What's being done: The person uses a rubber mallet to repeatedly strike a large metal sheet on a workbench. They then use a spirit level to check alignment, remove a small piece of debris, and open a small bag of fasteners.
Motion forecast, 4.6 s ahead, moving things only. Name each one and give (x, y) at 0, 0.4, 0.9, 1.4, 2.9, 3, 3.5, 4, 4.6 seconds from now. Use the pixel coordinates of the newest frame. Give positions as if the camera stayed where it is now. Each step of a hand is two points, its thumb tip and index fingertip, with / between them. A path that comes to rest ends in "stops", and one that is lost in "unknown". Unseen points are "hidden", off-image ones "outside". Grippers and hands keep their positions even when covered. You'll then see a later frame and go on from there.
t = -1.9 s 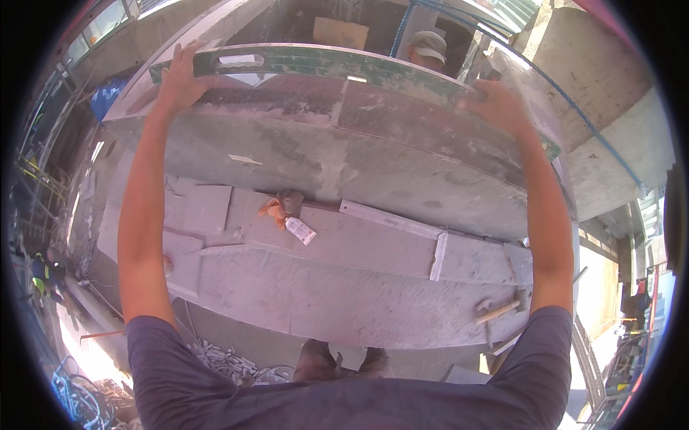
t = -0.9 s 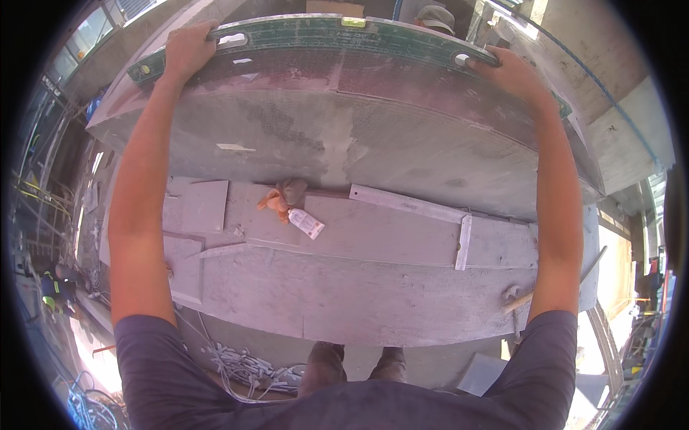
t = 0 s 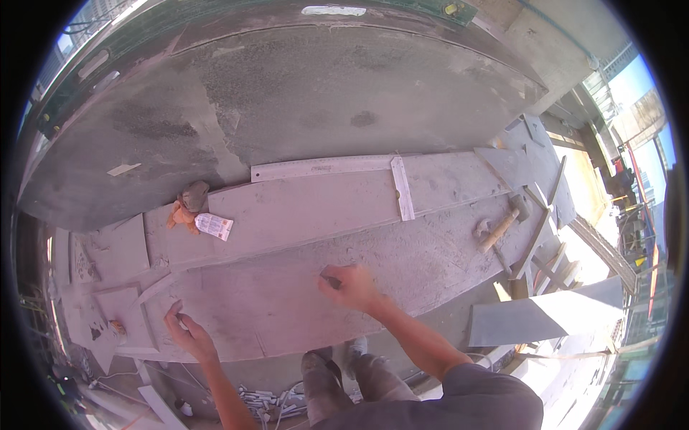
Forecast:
long green spirit level: (199, 13) (199, 13) (199, 13) (182, 20) outside outside (207, 9) (224, 22) (90, 53)
small dark shim piece: (332, 282) (337, 289) (339, 286) (333, 291) (334, 290) (337, 290) (365, 235) hidden hidden
left hand: (182, 317)/(177, 304) (214, 347)/(207, 337) (206, 337)/(202, 327) outside outside outside outside/(191, 0) (191, 31)/(193, 10) (85, 68)/(91, 48)
right hand: (319, 280)/(322, 274) (323, 289)/(327, 286) (329, 286)/(335, 284) (323, 289)/(327, 288) (324, 288)/(328, 284) (327, 287)/(331, 284) (348, 232)/(350, 234) (442, 18)/outside (341, 12)/outside

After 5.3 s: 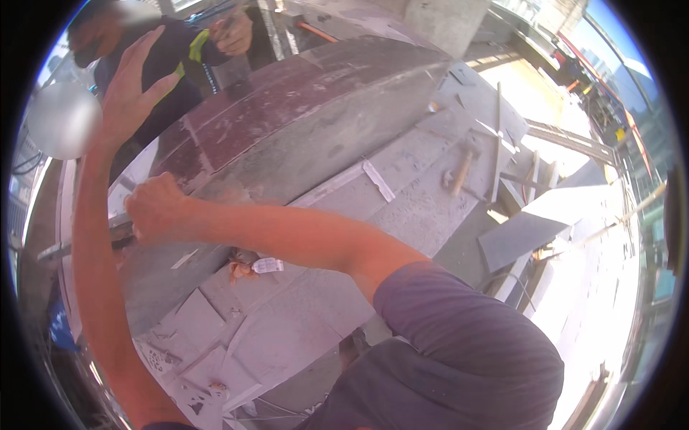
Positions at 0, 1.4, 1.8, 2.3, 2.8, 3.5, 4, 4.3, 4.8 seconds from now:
narrow shiny putty knife: hidden (418, 155) (420, 127) (415, 121) (414, 135) (386, 298) (419, 257) (415, 251) (413, 253)
wide putty knife with wooden handle: hidden (521, 145) (517, 144) (452, 99) (448, 103) (441, 214) (455, 248) (441, 257) (440, 259)
triangular grey tile offcut: (449, 128) (449, 128) (449, 128) (449, 128) (449, 143) (419, 249) stops
left hand: (167, 74)/(162, 27) (425, 164)/(415, 155) (425, 136)/(411, 128) (426, 134)/(415, 133) (432, 139)/(426, 146) (404, 283)/(401, 286) (426, 266)/(426, 264) (434, 265)/(427, 263) (431, 266)/(420, 262)
right hand: (143, 230)/(147, 214) (512, 159)/(514, 158) (513, 157)/(516, 161) (461, 107)/(458, 113) (454, 118)/(450, 117) (439, 233)/(438, 228) (455, 252)/(454, 259) (432, 261)/(434, 266) (432, 264)/(434, 270)

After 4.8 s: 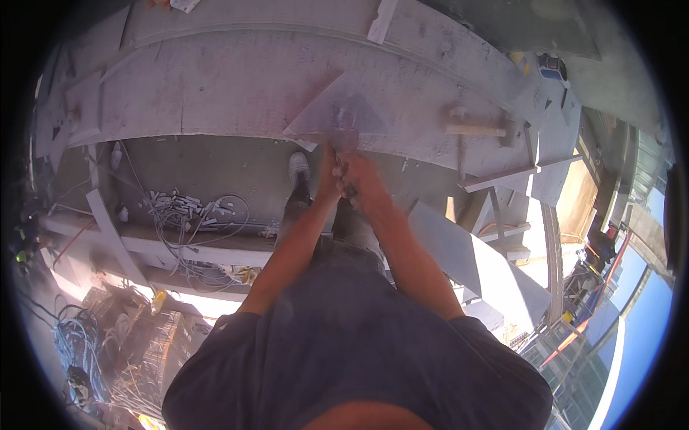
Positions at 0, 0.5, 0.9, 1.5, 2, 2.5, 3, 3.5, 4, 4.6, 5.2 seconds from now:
narrow shiny putty knife: (343, 120) (346, 120) (328, 116) (319, 100) (319, 101) (320, 101) (287, 131) (283, 119) (323, 137) (344, 135) (326, 110)
wide putty knife with wooden handle: (346, 144) (353, 150) (382, 126) (356, 113) (336, 122) (375, 105) (332, 99) (333, 115) (307, 145) (348, 168) (373, 191)
left hand: (344, 153)/(340, 138) (345, 151)/(347, 150) (319, 128)/(316, 126) (309, 96)/(307, 91) (308, 95)/(307, 90) (301, 100)/(296, 97) (291, 151)/(293, 146) (293, 135)/(293, 130) (321, 161)/(333, 155) (341, 177)/(327, 139) (322, 159)/(315, 126)
right hand: (340, 146)/(337, 155) (355, 153)/(349, 162) (386, 137)/(384, 149) (363, 114)/(368, 119) (349, 131)/(351, 123) (382, 121)/(377, 123) (342, 124)/(334, 104) (367, 147)/(354, 127) (331, 184)/(339, 159) (338, 180)/(346, 171) (390, 185)/(370, 185)

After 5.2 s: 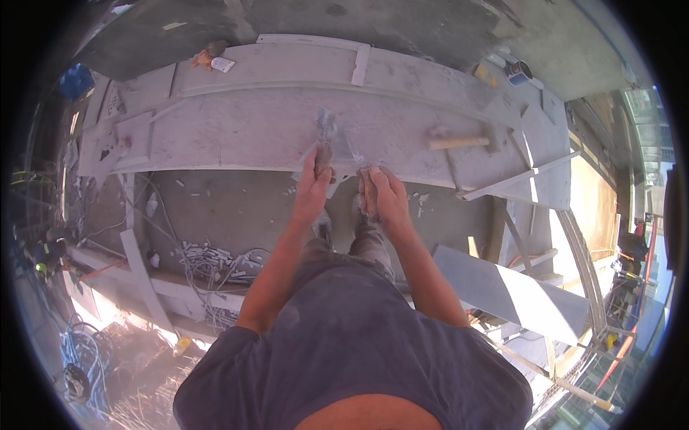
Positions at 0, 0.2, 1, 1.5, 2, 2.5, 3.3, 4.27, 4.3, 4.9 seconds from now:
narrow shiny putty knife: (325, 134) (321, 127) (321, 131) (348, 166) (306, 157) (311, 149) (316, 104) (347, 126) (358, 133) (312, 104)
wide putty knife with wooden handle: (363, 177) (342, 168) (340, 164) (375, 160) (365, 162) (340, 163) (339, 161) (347, 166) (345, 164) (342, 144)
left hand: (326, 170)/(319, 149) (324, 167)/(316, 144) (324, 170)/(319, 148) (336, 191)/(334, 172) (286, 164)/(289, 157) (288, 153)/(290, 152) (292, 136)/(296, 121) (310, 160)/(314, 143) (311, 163)/(316, 146) (313, 148)/(308, 129)
right hand: (374, 169)/(361, 175) (355, 181)/(341, 190) (351, 178)/(338, 185) (384, 149)/(367, 155) (377, 173)/(381, 167) (363, 176)/(363, 165) (362, 177)/(357, 180) (366, 183)/(363, 183) (365, 183)/(362, 183) (357, 168)/(345, 171)

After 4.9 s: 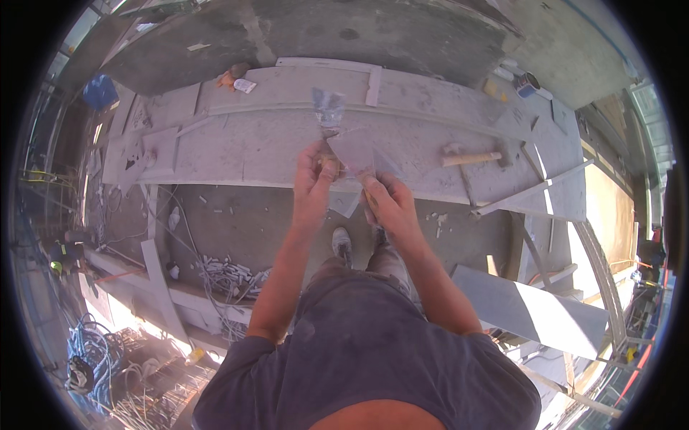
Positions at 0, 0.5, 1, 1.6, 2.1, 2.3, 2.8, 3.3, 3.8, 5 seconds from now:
narrow shiny putty knife: (328, 120) (304, 147) (352, 177) (357, 167) (370, 173) (367, 171) (366, 175) (336, 173) (324, 172) (334, 166)
wide putty knife with wooden handle: (356, 157) (397, 140) (390, 162) (358, 170) (369, 158) (368, 167) (374, 149) (367, 165) (343, 167) (356, 154)
left hand: (330, 161)/(326, 144) (298, 169)/(320, 175) (352, 195)/(361, 199) (374, 194)/(370, 192) (384, 193)/(382, 196) (385, 194)/(379, 195) (367, 194)/(369, 199) (321, 178)/(312, 179) (320, 167)/(315, 162) (322, 165)/(319, 157)
right hand: (370, 178)/(359, 182) (402, 157)/(387, 154) (393, 180)/(399, 163) (353, 192)/(358, 182) (368, 185)/(373, 175) (362, 181)/(366, 170) (381, 165)/(381, 153) (379, 169)/(378, 164) (356, 164)/(357, 163) (364, 148)/(361, 144)

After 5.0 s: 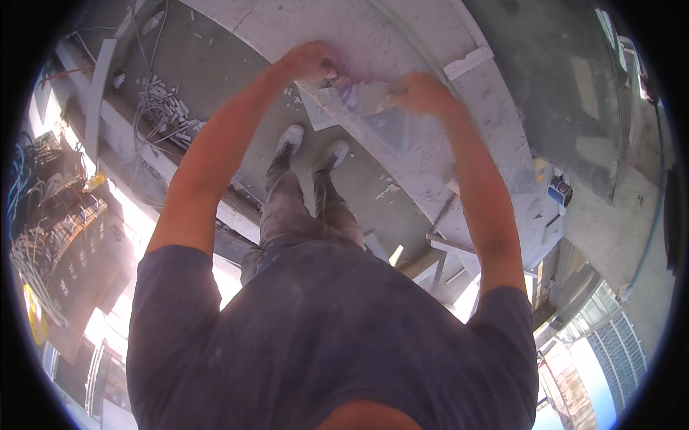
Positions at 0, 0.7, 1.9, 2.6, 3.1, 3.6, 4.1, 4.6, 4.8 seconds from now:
narrow shiny putty knife: (341, 85) (338, 83) (311, 73) (376, 60) (281, 82) (188, 217) (118, 245) (207, 246) (204, 236)
wide putty knife with wooden handle: (377, 98) (370, 92) (397, 132) (420, 102) (420, 114) (207, 162) (69, 226) (178, 222) (182, 223)
triangular grey tile offcut: (385, 120) (385, 120) (385, 120) (384, 117) (345, 146) (189, 239) (104, 251) hidden hidden
left hand: (329, 75)/(333, 63) (327, 75)/(328, 65) (304, 102)/(296, 99) (354, 84)/(345, 70) (309, 107)/(298, 102) (203, 215)/(204, 213) (113, 240)/(115, 235) (199, 233)/(203, 231) (197, 225)/(200, 224)
right hand: (391, 101)/(390, 92) (390, 92)/(383, 85) (387, 167)/(395, 142) (417, 135)/(436, 119) (407, 145)/(416, 129) (229, 183)/(223, 166) (85, 229)/(84, 223) (182, 223)/(182, 215) (191, 221)/(186, 212)

